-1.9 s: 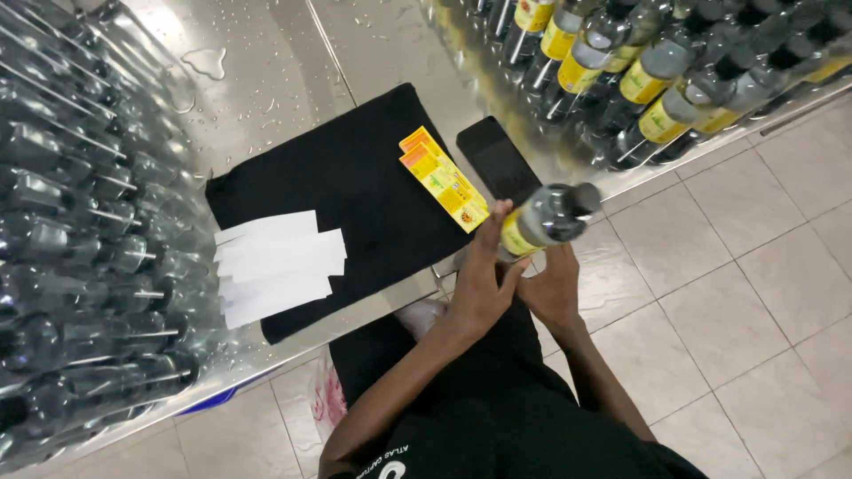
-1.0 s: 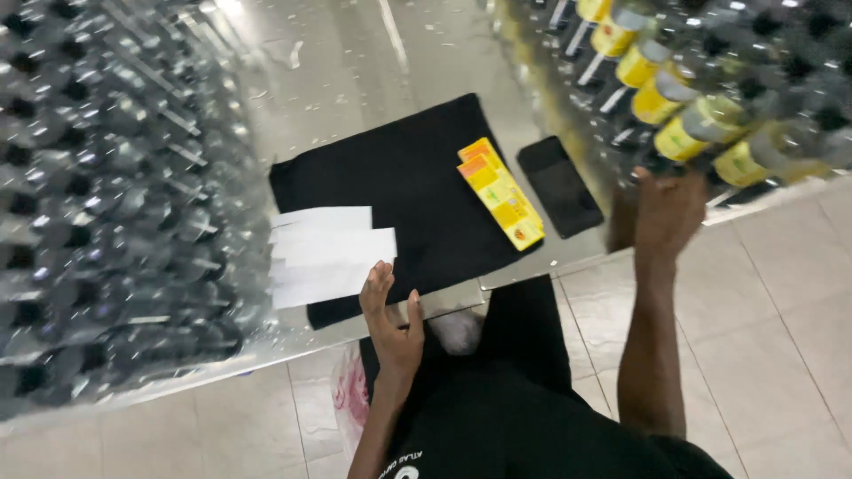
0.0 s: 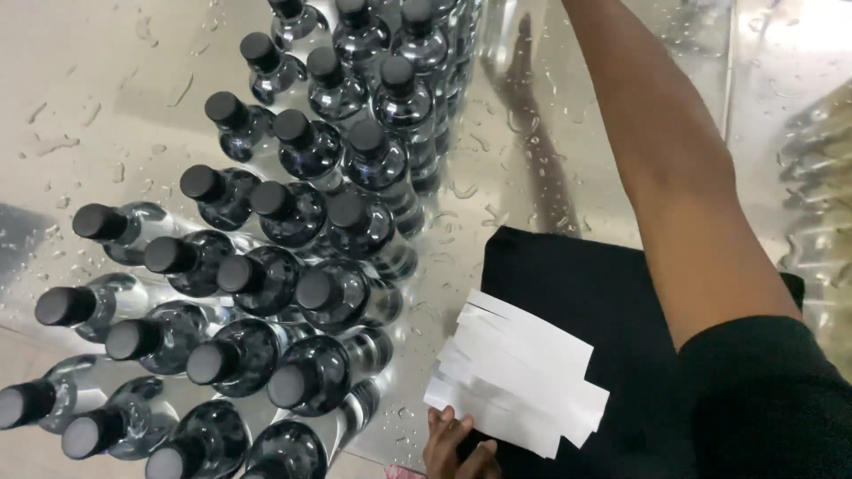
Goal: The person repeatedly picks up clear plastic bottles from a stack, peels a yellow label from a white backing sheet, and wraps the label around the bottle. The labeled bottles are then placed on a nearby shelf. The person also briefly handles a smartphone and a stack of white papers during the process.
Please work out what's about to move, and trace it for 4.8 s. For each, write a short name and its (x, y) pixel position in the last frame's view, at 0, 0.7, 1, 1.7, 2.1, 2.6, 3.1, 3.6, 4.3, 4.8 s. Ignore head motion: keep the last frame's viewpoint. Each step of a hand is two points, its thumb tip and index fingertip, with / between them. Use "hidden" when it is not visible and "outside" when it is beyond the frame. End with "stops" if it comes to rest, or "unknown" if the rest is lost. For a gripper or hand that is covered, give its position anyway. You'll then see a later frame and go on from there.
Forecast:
clear plastic bottle with black cap: hidden (700, 227) (691, 409) (672, 412) stops
yellow label: (804, 475) (804, 475) (804, 475) (799, 471) outside outside outside outside outside outside
white label backing sheet: hidden hidden hidden hidden (728, 456) outside outside outside outside outside
left hand: (480, 441)/(494, 444) (492, 454)/(498, 450) outside outside outside/(754, 475) outside outside outside outside outside

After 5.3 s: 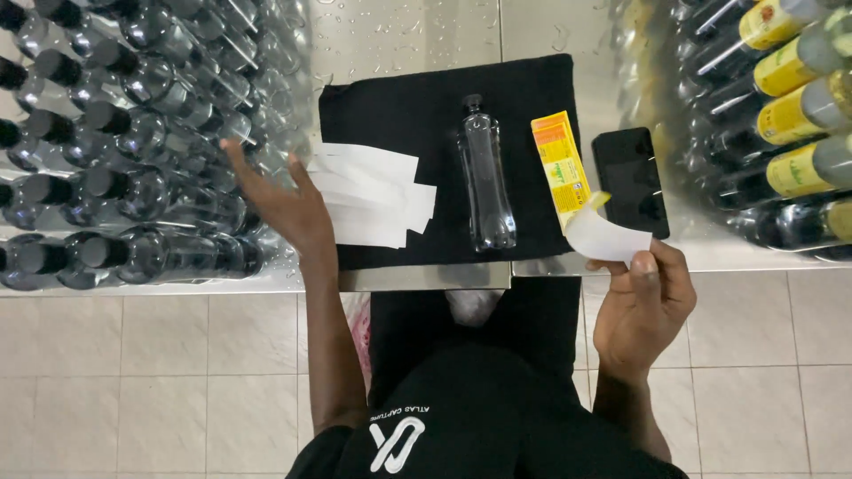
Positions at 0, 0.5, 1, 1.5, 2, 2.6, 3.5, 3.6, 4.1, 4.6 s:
yellow label: (602, 232) (477, 240) (481, 252) (505, 252) (501, 240) (531, 237) (478, 190) (477, 187) (473, 174) (470, 170)
left hand: (288, 157)/(245, 144) (428, 227)/(444, 204) (463, 235)/(457, 210) (466, 239)/(457, 231) (469, 234)/(458, 230) (493, 240)/(491, 232) (444, 190)/(436, 171) (441, 186)/(435, 169) (438, 170)/(434, 160) (436, 165)/(433, 157)
right hand: (650, 256)/(639, 239) (504, 304)/(488, 303) (540, 304)/(518, 302) (512, 293)/(526, 238) (516, 302)/(533, 255) (550, 237)/(554, 231) (495, 183)/(509, 198) (495, 180)/(509, 195) (493, 164)/(507, 178) (493, 163)/(509, 172)

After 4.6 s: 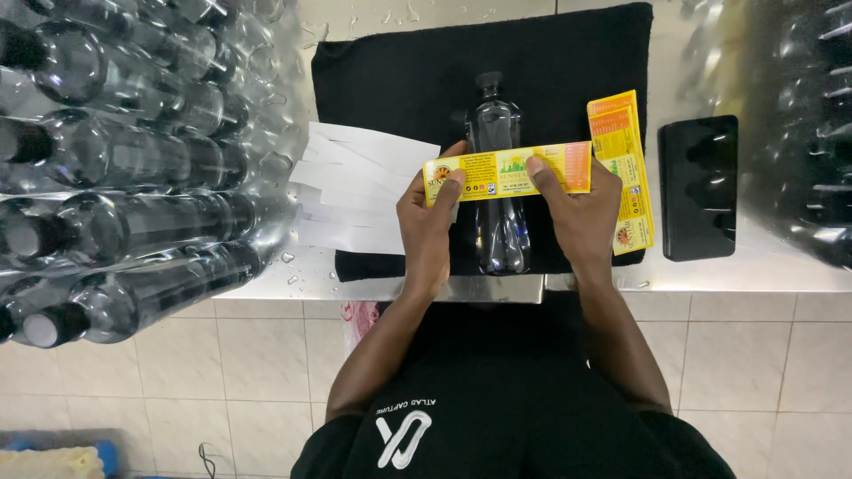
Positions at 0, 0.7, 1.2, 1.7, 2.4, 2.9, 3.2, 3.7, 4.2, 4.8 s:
yellow label: (507, 172) (508, 170) (507, 168) (499, 160) (504, 158) (502, 159) (502, 159) (502, 155) (498, 157) (509, 175)
black smartphone: (699, 188) (699, 188) (699, 188) (699, 188) (708, 173) stops
left hand: (467, 171)/(461, 150) (469, 170)/(462, 154) (475, 173)/(463, 148) (472, 163)/(461, 150) (477, 160)/(465, 151) (478, 162)/(466, 153) (479, 161)/(466, 152) (477, 158)/(464, 148) (470, 158)/(459, 147) (483, 168)/(473, 161)
right hand: (537, 163)/(554, 169) (537, 159)/(549, 169) (529, 158)/(543, 165) (634, 178)/(695, 148) (678, 158)/(777, 114) (679, 160)/(778, 120) (679, 161)/(788, 119) (680, 159)/(786, 114) (679, 162)/(792, 111) (681, 166)/(793, 114)

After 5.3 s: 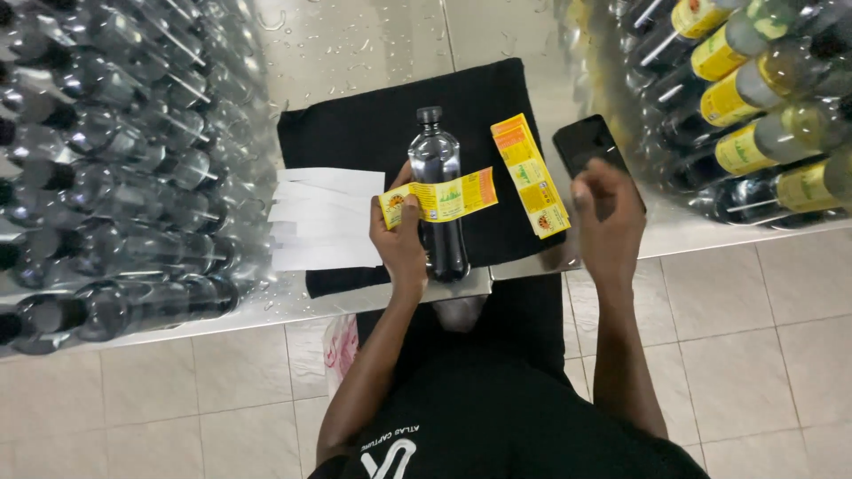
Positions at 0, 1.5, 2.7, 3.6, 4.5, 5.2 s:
clear plastic bottle with black cap: (439, 197) (502, 284) (475, 250) (476, 245) (498, 246) (568, 279)
yellow label: (438, 200) (512, 318) (494, 269) (478, 253) (503, 253) (559, 299)
left hand: (417, 198)/(408, 189) (465, 292)/(481, 267) (522, 300)/(424, 185) (511, 269)/(490, 199) (539, 259)/(497, 192) (613, 312)/(562, 223)
right hand: (562, 193)/(586, 171) (488, 267)/(517, 244) (489, 296)/(481, 275) (488, 303)/(502, 256) (499, 295)/(538, 259) (562, 290)/(590, 261)

